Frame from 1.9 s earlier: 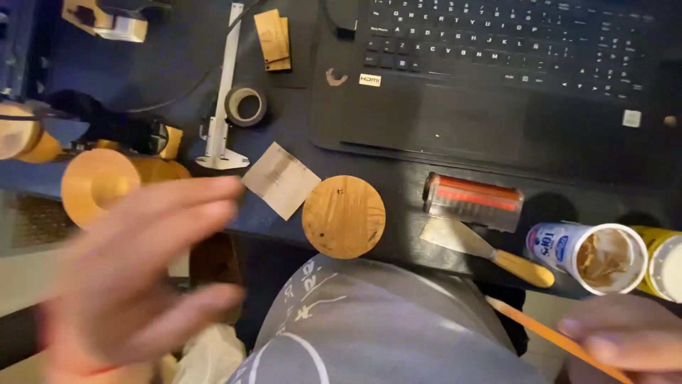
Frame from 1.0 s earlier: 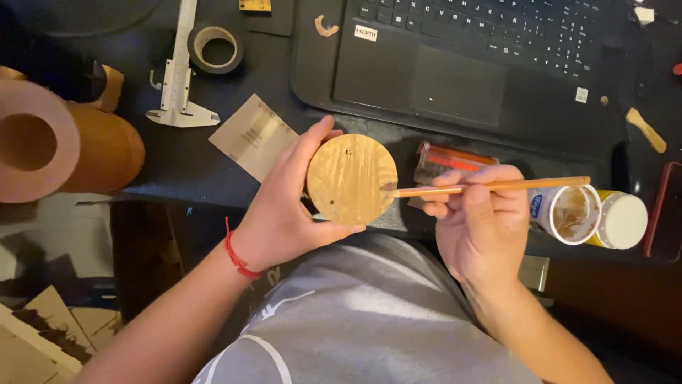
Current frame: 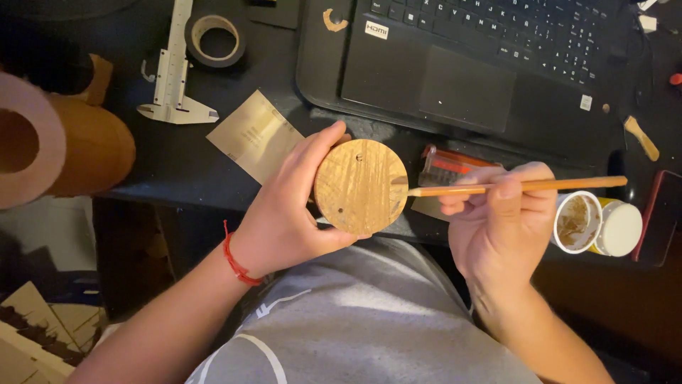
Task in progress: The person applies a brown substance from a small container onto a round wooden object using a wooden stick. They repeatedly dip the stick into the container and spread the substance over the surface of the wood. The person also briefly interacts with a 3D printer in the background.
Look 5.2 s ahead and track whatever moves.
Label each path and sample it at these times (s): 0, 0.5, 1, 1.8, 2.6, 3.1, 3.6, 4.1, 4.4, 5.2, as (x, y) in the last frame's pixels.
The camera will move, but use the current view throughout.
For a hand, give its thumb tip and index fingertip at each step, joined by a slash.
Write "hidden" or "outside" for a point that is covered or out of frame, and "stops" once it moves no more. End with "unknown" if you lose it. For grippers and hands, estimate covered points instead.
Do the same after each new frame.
orange wooden stick: (517, 187) (493, 185) outside outside (658, 295) outside outside outside (588, 261) (446, 175)
white and blue cup of brown paste: (573, 221) (573, 221) (573, 221) (598, 256) (583, 266) (575, 255) (568, 236) (575, 230) stops
left hand: (366, 235)/(342, 128) (367, 235)/(340, 127) (283, 221)/(260, 207) (583, 254)/(625, 232) (558, 249)/(614, 247) (552, 246)/(600, 229) (551, 252)/(587, 203) (541, 305)/(570, 271) (381, 278)/(340, 258) (366, 240)/(304, 131)
right hand: (505, 181)/(498, 188) (476, 184)/(477, 185) outside (678, 299)/(665, 291) (632, 280)/(625, 277) outside outside outside (626, 269)/(617, 262) (459, 175)/(454, 174)

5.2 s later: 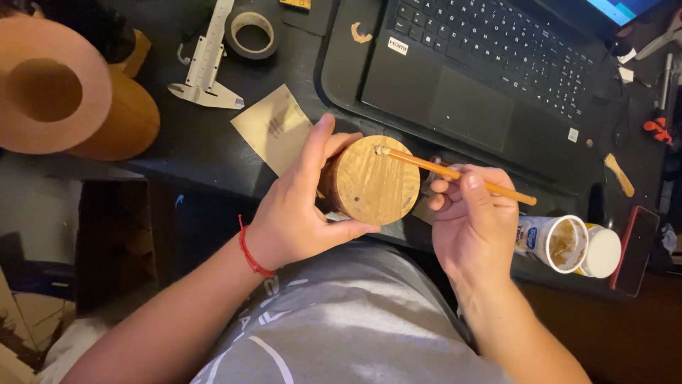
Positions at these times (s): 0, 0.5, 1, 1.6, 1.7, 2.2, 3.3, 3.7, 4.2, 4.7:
orange wooden stick: (456, 175) (473, 214) (470, 219) (466, 218) (472, 217) (480, 204) (467, 191) (451, 219) (457, 214) (466, 214)
right hand: (469, 175)/(463, 175) (461, 211)/(476, 211) (462, 225)/(467, 237) (458, 227)/(463, 240) (467, 223)/(470, 235) (479, 210)/(486, 221) (468, 205)/(473, 206) (455, 234)/(449, 253) (457, 231)/(451, 249) (467, 236)/(464, 244)

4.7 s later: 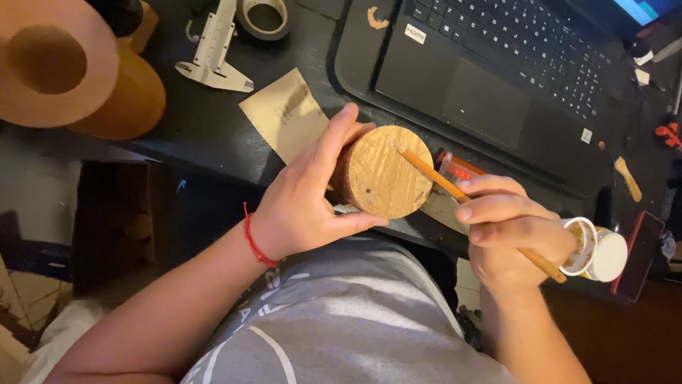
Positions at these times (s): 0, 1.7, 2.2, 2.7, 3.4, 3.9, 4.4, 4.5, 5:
orange wooden stick: (480, 212) (643, 265) outside outside (647, 273) (668, 305) outside (626, 301) (497, 231)
white and blue cup of brown paste: (575, 245) (575, 245) (575, 245) (575, 245) (584, 258) (580, 260) (567, 240) stops
left hand: (383, 223)/(351, 111) (374, 217)/(372, 119) (383, 227)/(385, 113) (391, 320)/(360, 287) (573, 268)/(631, 225) (562, 270)/(618, 228) (553, 292)/(584, 235) (520, 316)/(544, 297) (393, 230)/(375, 115)
right hand: (481, 234)/(475, 243) (627, 334)/(627, 340) (677, 300)/outside (665, 291)/(665, 286) (634, 265)/(625, 260) (640, 285)/(629, 280) outside (670, 330)/(657, 303) (502, 237)/(505, 227)

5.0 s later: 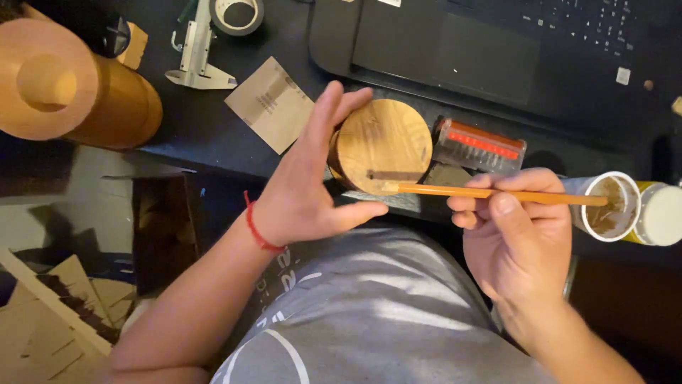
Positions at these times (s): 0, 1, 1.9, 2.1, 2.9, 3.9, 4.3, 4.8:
orange wooden stick: (494, 194) (477, 187) (502, 208) (522, 213) (462, 169) (471, 107) (501, 162) (500, 225)
right hand: (499, 200)/(504, 188) (483, 181)/(481, 193) (513, 198)/(511, 214) (537, 233)/(543, 206) (428, 168)/(438, 159) (448, 113)/(452, 108) (500, 155)/(500, 150) (467, 222)/(483, 210)

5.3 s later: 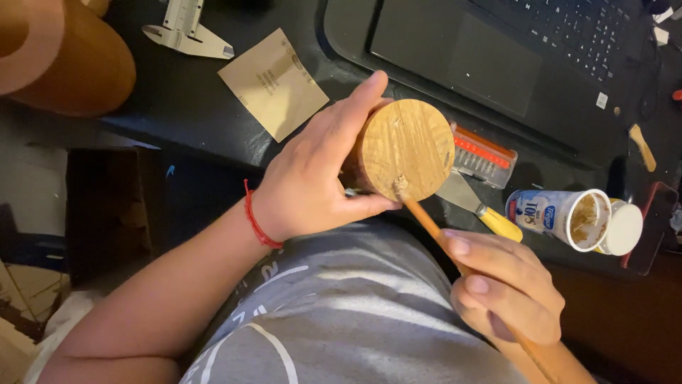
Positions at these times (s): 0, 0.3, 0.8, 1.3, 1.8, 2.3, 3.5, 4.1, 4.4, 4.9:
orange wooden stick: (476, 286) (476, 283) (467, 279) (473, 277) (467, 279) (485, 280) (473, 266) (477, 261) (510, 250) (500, 215)
right hand: (466, 286)/(473, 276) (466, 278)/(471, 273) (459, 279)/(456, 276) (468, 280)/(468, 273) (458, 276)/(461, 271) (479, 275)/(480, 274) (457, 272)/(456, 275) (461, 261)/(461, 266) (505, 256)/(513, 241) (512, 217)/(503, 208)

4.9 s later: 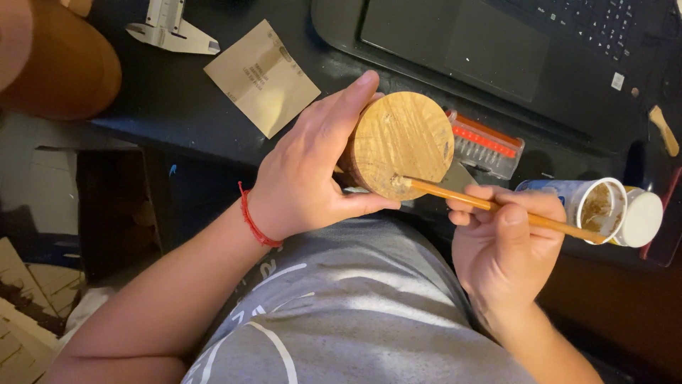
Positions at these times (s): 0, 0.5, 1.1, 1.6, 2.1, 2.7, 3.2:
orange wooden stick: (501, 210) (511, 253) (459, 263) (492, 257) (475, 224) (547, 220) (584, 252)
right hand: (512, 212)/(504, 202) (491, 251)/(499, 255) (438, 270)/(451, 277) (482, 261)/(489, 259) (482, 229)/(485, 222) (580, 225)/(575, 215) (607, 283)/(597, 258)

